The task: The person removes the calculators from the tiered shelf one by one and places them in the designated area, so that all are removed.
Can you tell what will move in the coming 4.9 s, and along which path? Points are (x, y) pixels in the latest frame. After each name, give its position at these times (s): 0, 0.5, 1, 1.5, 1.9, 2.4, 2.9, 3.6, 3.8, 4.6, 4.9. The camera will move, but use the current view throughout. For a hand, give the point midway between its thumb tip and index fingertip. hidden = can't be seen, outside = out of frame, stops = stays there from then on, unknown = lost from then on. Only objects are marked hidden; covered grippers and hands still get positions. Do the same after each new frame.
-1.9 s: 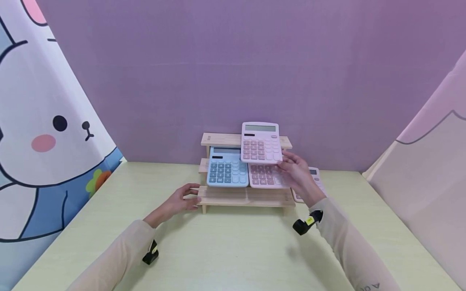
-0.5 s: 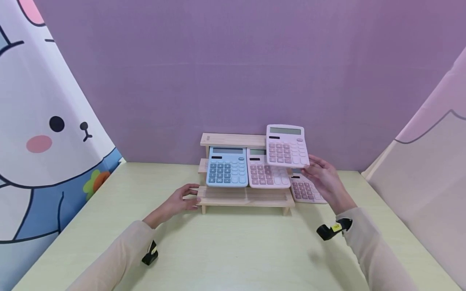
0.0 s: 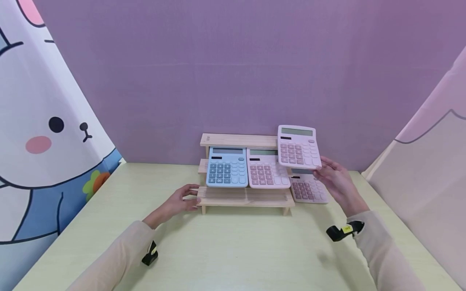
pink calculator: (299, 147) (310, 150) (316, 154) (322, 163) (328, 170) (333, 177) (338, 181) (344, 185) stops
right hand: (316, 163) (328, 167) (334, 171) (340, 180) (346, 187) (352, 193) (357, 196) (362, 200) stops

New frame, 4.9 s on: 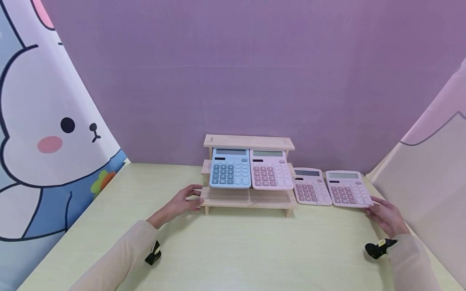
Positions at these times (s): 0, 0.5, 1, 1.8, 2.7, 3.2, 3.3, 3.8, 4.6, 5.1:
right hand: (367, 204) (363, 205) (366, 203) (365, 202) (365, 203) (365, 200) (362, 199) (348, 197) (324, 199) (311, 197)

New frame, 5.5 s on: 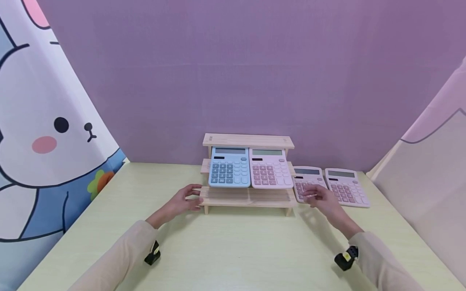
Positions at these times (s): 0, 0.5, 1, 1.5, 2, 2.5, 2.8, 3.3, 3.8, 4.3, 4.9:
pink calculator: (270, 168) (270, 168) (270, 168) (270, 168) (270, 168) (270, 168) (271, 168) (272, 170) (274, 171) (279, 172) (290, 175)
right hand: (304, 194) (296, 190) (289, 185) (288, 182) (288, 181) (288, 181) (289, 181) (290, 184) (293, 185) (298, 187) (309, 189)

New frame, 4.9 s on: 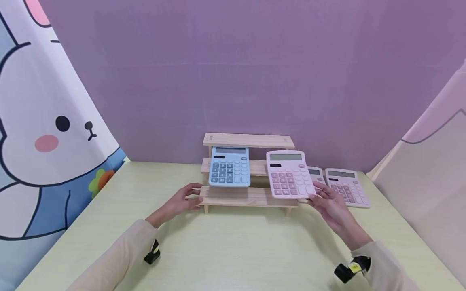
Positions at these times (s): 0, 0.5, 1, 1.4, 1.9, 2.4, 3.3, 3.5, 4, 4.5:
pink calculator: (290, 175) (301, 176) (312, 180) (320, 184) (323, 195) (324, 207) (322, 213) stops
right hand: (309, 189) (320, 192) (333, 198) (342, 203) (346, 214) (347, 223) (344, 229) stops

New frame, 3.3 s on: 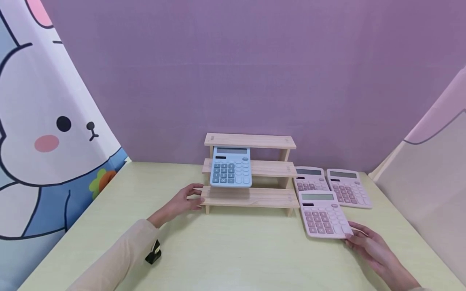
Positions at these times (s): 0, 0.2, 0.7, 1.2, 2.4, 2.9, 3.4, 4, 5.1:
right hand: (346, 230) (346, 231) (346, 233) (346, 233) (349, 235) (348, 223) (321, 210) (287, 206) (253, 190)

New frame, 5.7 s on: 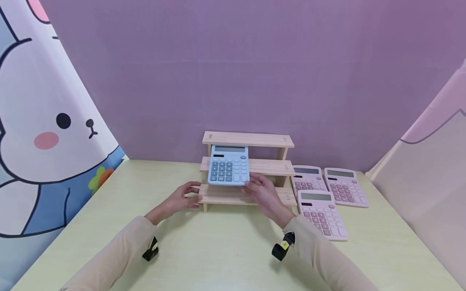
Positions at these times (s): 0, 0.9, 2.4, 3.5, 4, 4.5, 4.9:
blue calculator: (229, 165) (229, 165) (236, 166) (264, 172) (280, 177) (296, 182) (310, 188)
right hand: (245, 179) (245, 178) (254, 180) (283, 189) (299, 194) (317, 201) (333, 208)

